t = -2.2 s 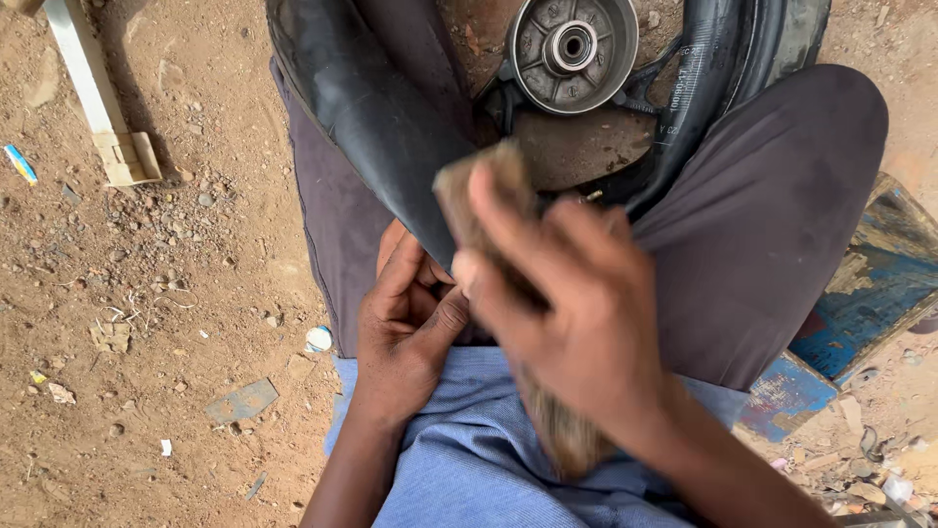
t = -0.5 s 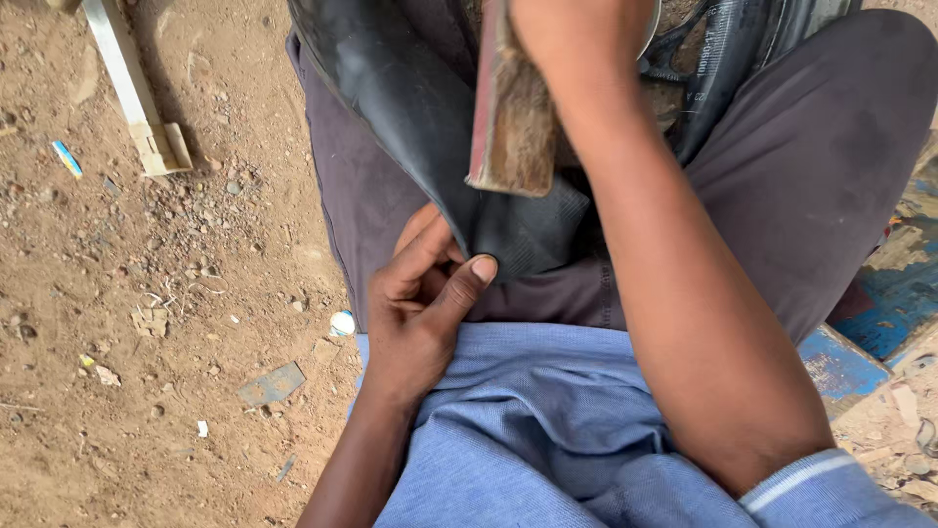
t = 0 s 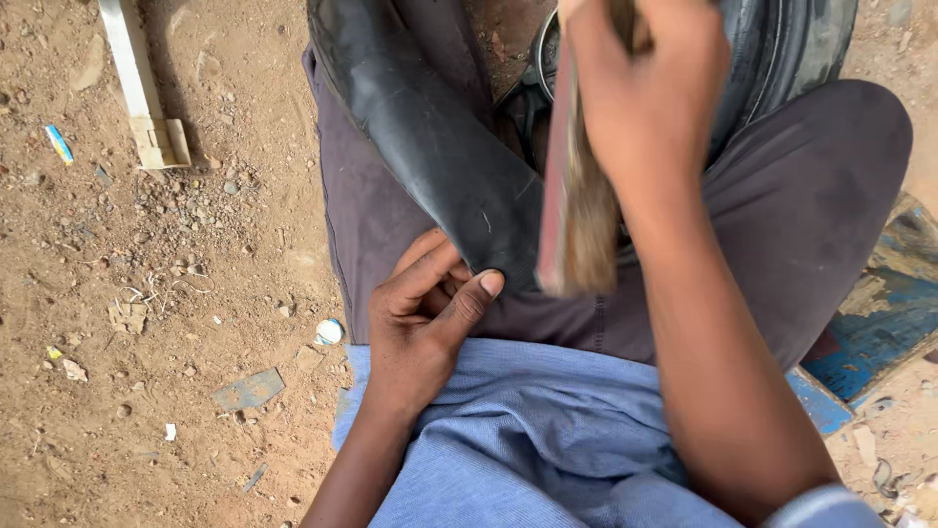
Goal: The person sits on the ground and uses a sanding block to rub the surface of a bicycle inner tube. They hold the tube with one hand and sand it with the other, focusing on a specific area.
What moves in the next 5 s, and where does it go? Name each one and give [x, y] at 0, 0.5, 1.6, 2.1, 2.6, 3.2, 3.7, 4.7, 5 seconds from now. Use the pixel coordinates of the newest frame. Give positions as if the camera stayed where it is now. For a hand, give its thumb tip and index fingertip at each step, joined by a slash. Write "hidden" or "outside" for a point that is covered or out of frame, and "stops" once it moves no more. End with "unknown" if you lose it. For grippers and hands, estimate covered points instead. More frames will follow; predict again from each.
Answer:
wooden sanding block: [579, 154] [588, 234] [494, 218] [416, 352] [460, 331] [522, 121] [572, 128] [522, 298] [526, 101]
black rubber inner tube: [432, 147] [439, 143] [406, 119] [348, 69] [453, 168] [423, 147] [425, 145] [416, 122] [420, 141]
left hand: [495, 284]/[487, 238] [495, 277]/[485, 239] [490, 276]/[478, 221] [488, 261]/[474, 237] [496, 296]/[486, 257] [485, 285]/[467, 223] [482, 284]/[466, 223] [494, 277]/[490, 214] [500, 276]/[499, 232]
right hand: outside/[596, 31] [570, 150]/[593, 110] [469, 121]/[496, 61] [406, 128]/[395, 63] [421, 411]/[437, 271] [519, 21]/[558, 3] [552, 86]/[592, 45] [484, 308]/[530, 181] outside

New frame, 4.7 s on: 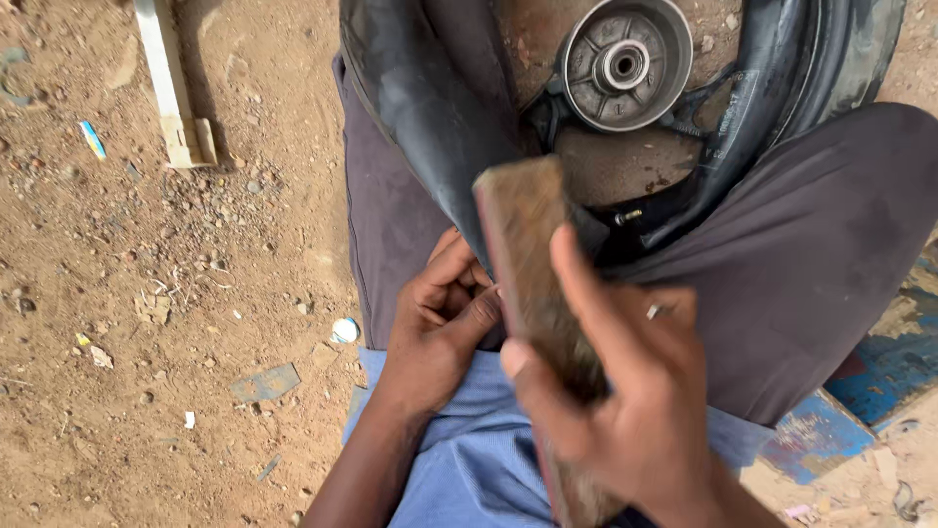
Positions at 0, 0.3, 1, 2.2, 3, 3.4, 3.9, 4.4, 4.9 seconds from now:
wooden sanding block: [550, 334] [558, 126] [543, 317] [585, 184] [539, 119] [521, 154] [536, 119] [527, 124] [559, 117]
black rubber inner tube: [443, 139] [447, 160] [431, 134] [435, 159] [444, 153] [438, 147] [447, 146] [445, 152] [454, 169]
left hand: [513, 301]/[511, 236] [519, 300]/[521, 255] [503, 302]/[511, 254] [497, 292]/[504, 254] [517, 294]/[520, 264] [508, 297]/[520, 268] [515, 297]/[514, 248] [514, 303]/[504, 244] [516, 310]/[509, 261]
right hand: [509, 340]/[564, 215] [538, 8]/outside [501, 285]/[540, 179] [555, 182]/[601, 95] [528, 93]/[570, 26] [494, 135]/[543, 52] [509, 43]/[547, 52] [522, 12]/[565, 47] [538, 118]/[592, 30]

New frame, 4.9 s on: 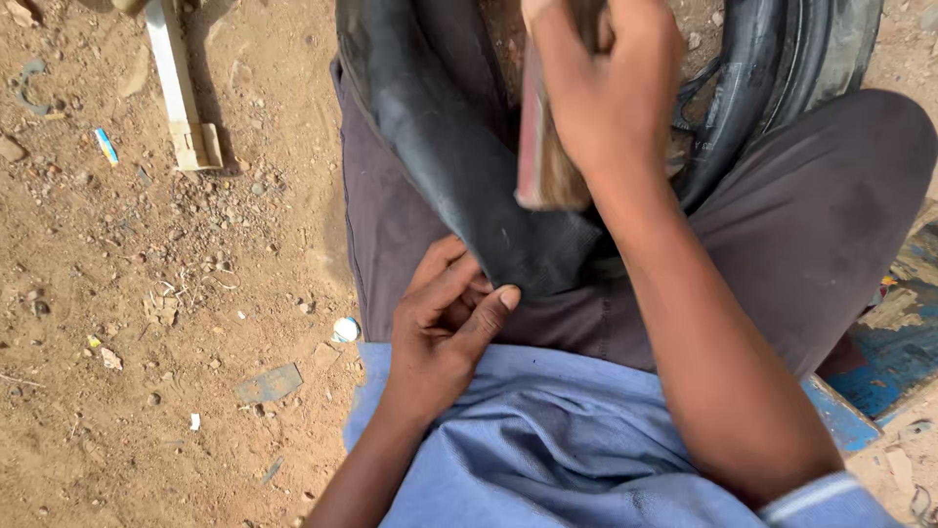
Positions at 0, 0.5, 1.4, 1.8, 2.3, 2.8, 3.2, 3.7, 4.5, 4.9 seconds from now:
wooden sanding block: [545, 103] [565, 114] [495, 81] [492, 93] [525, 109] [531, 118] [527, 98] [544, 95] [538, 150] [538, 248]
black rubber inner tube: [447, 158] [438, 145] [421, 140] [421, 137] [443, 137] [439, 139] [451, 135] [448, 142] [444, 135] [440, 127]
left hand: [511, 295]/[503, 247] [504, 286]/[483, 218] [517, 288]/[510, 264] [521, 286]/[509, 241] [522, 292]/[509, 235] [519, 292]/[518, 234] [529, 281]/[519, 284] [524, 283]/[522, 283] [523, 296]/[534, 261] [518, 289]/[519, 219]
right hand: [525, 104]/[575, 18] [524, 85]/[570, 36] [485, 43]/[518, 4] [468, 73]/[504, 27] [513, 47]/[543, 43] [527, 62]/[564, 22] [506, 83]/[529, 38] [531, 43]/[560, 8] [514, 148]/[549, 75] [508, 223]/[546, 152]

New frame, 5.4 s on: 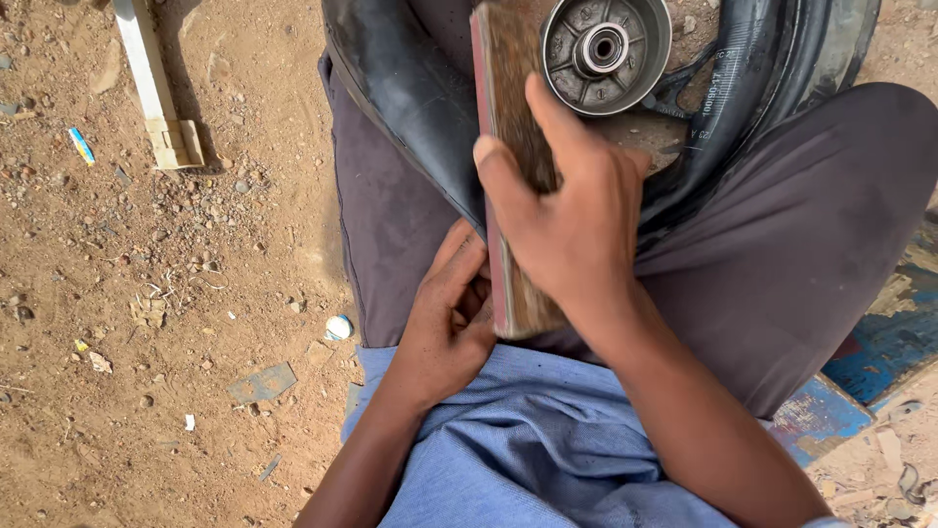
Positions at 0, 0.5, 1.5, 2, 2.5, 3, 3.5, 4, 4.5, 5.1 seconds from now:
wooden sanding block: [520, 164] [499, 130] [534, 126] [541, 128] [594, 124] [594, 151] [587, 232] [562, 284] [546, 309] [529, 272]
black rubber inner tube: [425, 125] [414, 123] [458, 137] [433, 142] [429, 163] [436, 168] [426, 158] [429, 143] [428, 144] [417, 153]
left hand: [508, 298]/[514, 226] [501, 295]/[476, 216] [520, 288]/[497, 218] [505, 290]/[495, 238] [503, 296]/[502, 268] [506, 298]/[505, 293] [511, 287]/[514, 276] [510, 282]/[517, 263] [511, 276]/[523, 265] [494, 296]/[509, 270]
right hand: [489, 151]/[539, 80] [481, 116]/[522, 50] [550, 82]/[575, 71] [541, 82]/[566, 68] [584, 89]/[640, 33] [557, 125]/[616, 62] [560, 218]/[602, 145] [525, 266]/[575, 174] [529, 269]/[576, 177] [505, 269]/[547, 187]

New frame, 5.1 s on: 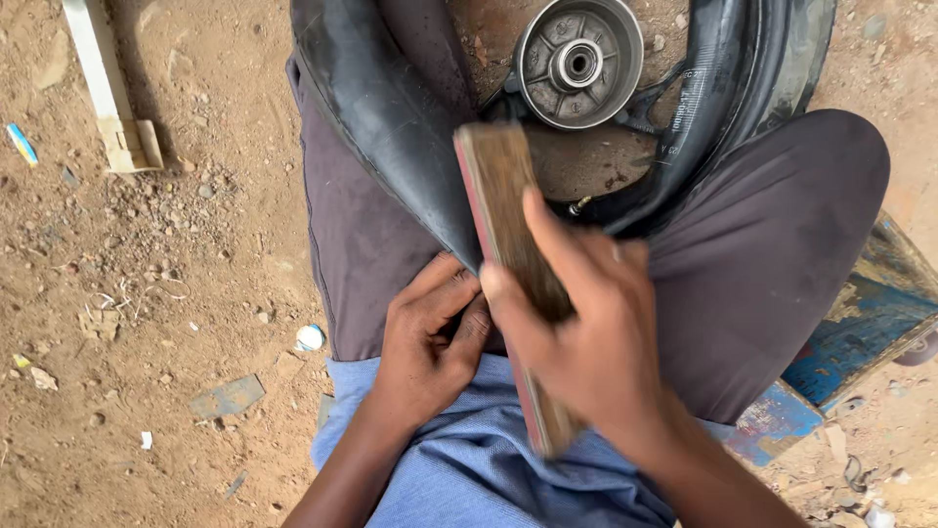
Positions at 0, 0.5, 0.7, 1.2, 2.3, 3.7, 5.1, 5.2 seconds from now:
wooden sanding block: [520, 282] [521, 226] [580, 137] [587, 170] [521, 287] [527, 284] [526, 285] [517, 130]
black rubber inner tube: [403, 154] [412, 156] [415, 166] [420, 164] [409, 122] [412, 118] [412, 136] [415, 141]
left hand: [483, 304]/[499, 277] [495, 312]/[515, 281] [494, 309]/[479, 314] [504, 296]/[500, 253] [497, 305]/[494, 235] [489, 297]/[479, 236] [497, 299]/[503, 264] [506, 289]/[498, 280]
right hand: [495, 278]/[540, 193] [495, 219]/[542, 148] [561, 94]/[615, 43] [558, 143]/[611, 84] [490, 263]/[525, 184] [513, 266]/[543, 188] [503, 270]/[538, 193] [494, 106]/[545, 46]

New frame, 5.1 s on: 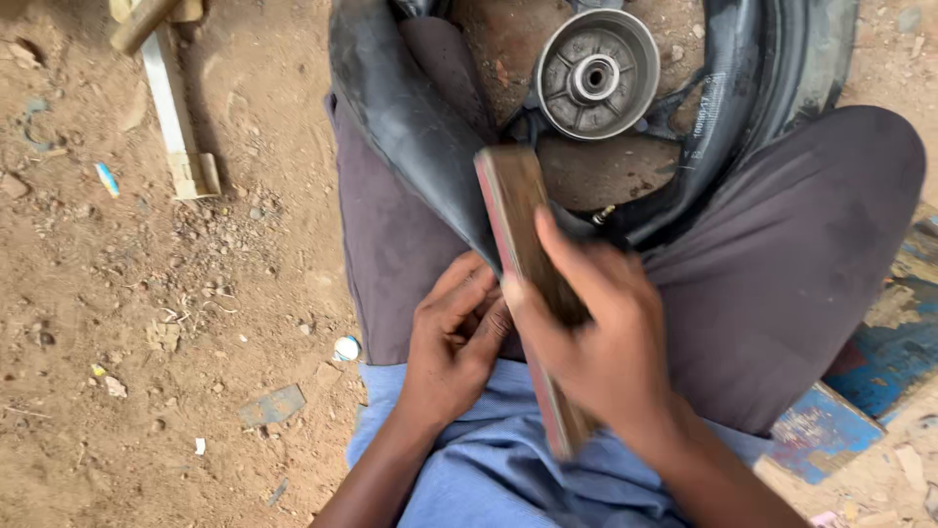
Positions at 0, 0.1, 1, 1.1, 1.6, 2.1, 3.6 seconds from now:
wooden sanding block: [535, 293] [524, 150] [510, 176] [544, 112] [561, 113] [580, 120] [566, 283]
left hand: [510, 309]/[515, 275] [519, 299]/[512, 291] [505, 314]/[517, 283] [514, 306]/[498, 302] [514, 310]/[506, 253] stops
right hand: [513, 279]/[544, 207] [501, 128]/[547, 72] [481, 152]/[521, 92] [532, 72]/[570, 57] [542, 83]/[589, 36] [569, 46]/[597, 50] [539, 260]/[578, 179]

